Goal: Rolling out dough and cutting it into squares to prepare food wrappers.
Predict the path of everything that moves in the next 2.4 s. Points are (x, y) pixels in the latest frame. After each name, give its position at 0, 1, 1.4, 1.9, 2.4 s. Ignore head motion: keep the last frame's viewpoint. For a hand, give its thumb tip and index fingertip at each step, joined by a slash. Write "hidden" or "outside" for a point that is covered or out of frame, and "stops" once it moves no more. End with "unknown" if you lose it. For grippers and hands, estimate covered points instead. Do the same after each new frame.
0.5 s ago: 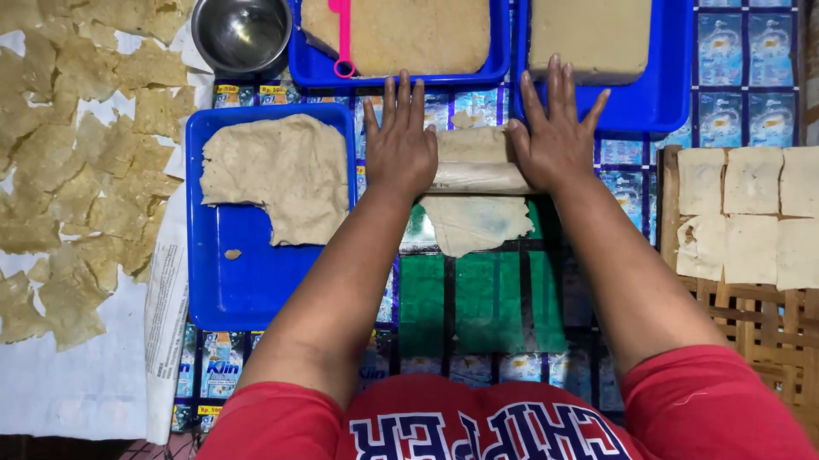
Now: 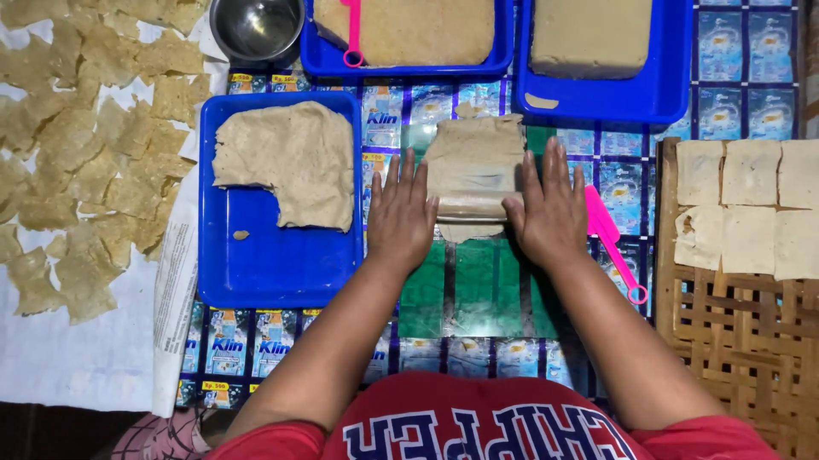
wooden rolling pin: (473, 208) (467, 197) (484, 237) (469, 260) (450, 251)
left hand: (435, 200)/(423, 163) (440, 135)/(430, 100) (501, 149)/(486, 115) (478, 187)/(481, 148) (444, 191)/(453, 159)
right hand: (505, 200)/(527, 153) (493, 240)/(503, 189) (474, 272)/(511, 230) (459, 302)/(490, 255) (433, 309)/(445, 256)

